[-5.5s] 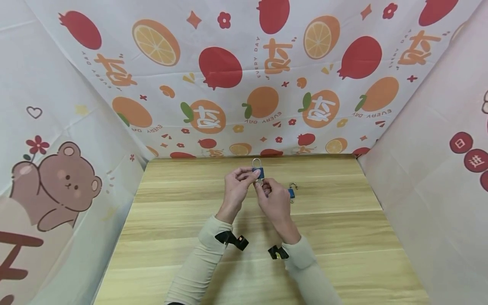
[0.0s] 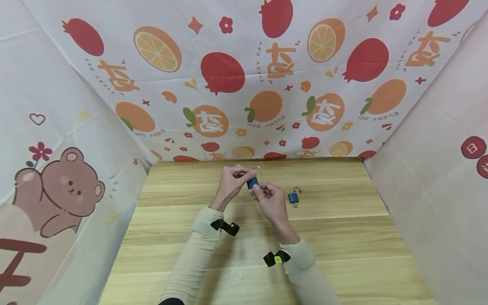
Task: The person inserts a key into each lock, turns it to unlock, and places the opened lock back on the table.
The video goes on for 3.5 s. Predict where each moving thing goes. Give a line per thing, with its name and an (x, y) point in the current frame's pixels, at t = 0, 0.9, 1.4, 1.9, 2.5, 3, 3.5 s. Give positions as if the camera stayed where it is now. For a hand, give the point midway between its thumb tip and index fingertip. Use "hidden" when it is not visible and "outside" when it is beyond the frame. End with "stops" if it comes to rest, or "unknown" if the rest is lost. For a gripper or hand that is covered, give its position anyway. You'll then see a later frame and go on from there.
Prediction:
blue padlock with key: (252, 182) (255, 180) (252, 182) (250, 187) (246, 193) (244, 199) (243, 199)
left hand: (242, 174) (242, 175) (240, 177) (235, 184) (230, 191) (228, 201) (228, 202)
right hand: (240, 187) (242, 185) (240, 186) (239, 190) (233, 197) (231, 205) (231, 205)

